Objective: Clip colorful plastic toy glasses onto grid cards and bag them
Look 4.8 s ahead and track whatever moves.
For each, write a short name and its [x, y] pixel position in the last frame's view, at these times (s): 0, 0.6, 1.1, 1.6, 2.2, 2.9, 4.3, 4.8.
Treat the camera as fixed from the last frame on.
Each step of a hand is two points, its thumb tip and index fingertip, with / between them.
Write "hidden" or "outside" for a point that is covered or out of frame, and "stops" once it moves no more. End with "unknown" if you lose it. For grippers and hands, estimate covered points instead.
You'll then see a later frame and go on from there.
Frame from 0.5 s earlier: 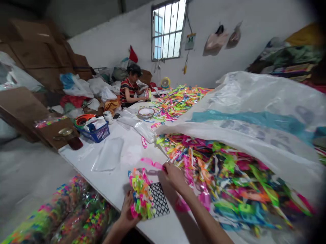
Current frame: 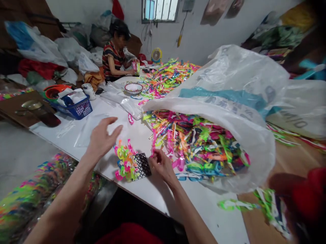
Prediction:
black grid holder with colorful toys: [134, 165] [135, 165] [131, 163] [135, 163] [132, 162] [134, 161] [132, 162] [132, 156]
pink plastic toy: hidden hidden [166, 159] [162, 158] [148, 153] hidden hidden hidden
pink plastic toy: hidden hidden hidden hidden hidden [167, 153] [150, 185] [166, 188]
left hand: [122, 128]/[117, 122] [135, 141]/[137, 137] [146, 137]/[140, 134] [140, 136]/[137, 134] [143, 136]/[139, 134] [140, 136]/[138, 134] [135, 134]/[134, 133] [133, 134]/[133, 134]
right hand: [152, 157]/[153, 151] [147, 156]/[149, 151] [141, 158]/[138, 157] [172, 151]/[166, 148] [141, 160]/[140, 160] [166, 155]/[166, 150] [154, 171]/[149, 167] unknown

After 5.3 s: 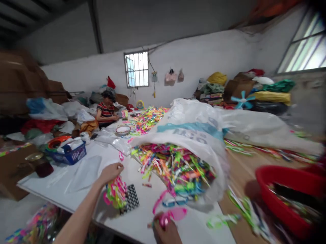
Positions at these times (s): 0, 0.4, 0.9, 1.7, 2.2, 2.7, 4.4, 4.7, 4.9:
black grid holder with colorful toys: [124, 197] [130, 208] [126, 204] [131, 205] [126, 192] stops
pink plastic toy: [172, 216] [186, 215] [149, 197] [164, 208] hidden hidden hidden hidden hidden
pink plastic toy: [159, 201] [159, 201] [159, 201] [159, 201] [159, 201] [159, 201] [159, 201] [153, 194] [145, 180]
left hand: [122, 167]/[122, 168] [134, 176]/[132, 175] [135, 175]/[134, 174] [137, 176]/[136, 175] [135, 173]/[132, 168] [132, 174]/[133, 171] [135, 176]/[132, 172] [135, 175]/[132, 173] [136, 179]/[133, 174]
right hand: [158, 219]/[153, 221] [167, 216]/[165, 213] [139, 210]/[138, 209] [145, 212]/[144, 209] [137, 199]/[135, 198] [164, 180]/[166, 176] [140, 204]/[138, 203] [163, 187]/[162, 189] [151, 188]/[152, 190]

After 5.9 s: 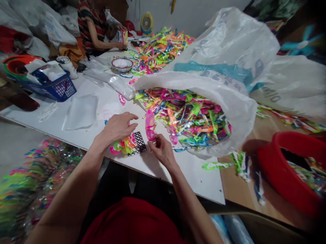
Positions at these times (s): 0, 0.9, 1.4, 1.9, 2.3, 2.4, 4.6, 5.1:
black grid holder with colorful toys: [130, 144] [132, 142] [136, 147] [133, 146] [135, 146] [135, 144] hidden [129, 151]
orange plastic toy: hidden [170, 112] [157, 130] [146, 132] [138, 134] hidden hidden hidden
left hand: [136, 124]/[137, 119] [139, 126]/[139, 122] [146, 129]/[144, 123] [149, 120]/[144, 119] [142, 119]/[141, 115] [141, 119]/[141, 115] unknown
right hand: [148, 145]/[148, 143] [170, 126]/[167, 123] [150, 139]/[152, 137] unknown

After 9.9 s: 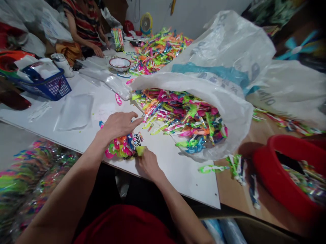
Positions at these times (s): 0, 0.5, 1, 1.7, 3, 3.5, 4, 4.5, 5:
black grid holder with colorful toys: [125, 146] [125, 146] [126, 145] [125, 143] [130, 149] [131, 147] [133, 147] [135, 150] [137, 149]
yellow-green plastic toy: hidden hidden hidden [146, 123] [146, 133] hidden hidden hidden hidden
blue plastic toy: hidden hidden hidden hidden hidden [142, 114] [161, 132] [155, 135] [174, 148]
left hand: [142, 119]/[136, 119] [139, 118]/[134, 117] [133, 119]/[136, 117] [136, 116]/[134, 117] [148, 121]/[144, 120] [141, 118]/[138, 118] [147, 121]/[142, 125] [150, 121]/[150, 118] [153, 123]/[145, 130]
right hand: [139, 156]/[137, 154] [170, 121]/[165, 120] unknown

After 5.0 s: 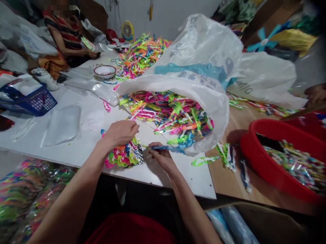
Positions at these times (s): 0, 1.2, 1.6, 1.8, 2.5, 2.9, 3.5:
blue plastic toy: hidden hidden [161, 143] [150, 149] [155, 147] [132, 145] hidden
left hand: [138, 127]/[132, 135] [142, 128]/[133, 132] [141, 127]/[133, 131] [140, 128]/[132, 132] [139, 129]/[133, 132] [144, 130]/[133, 133] [139, 127]/[130, 131]
right hand: [149, 151]/[148, 150] [151, 147]/[147, 143] [166, 146]/[163, 146] [160, 151]/[155, 148] [146, 154]/[144, 150] [141, 153]/[138, 151] [149, 157]/[147, 157]

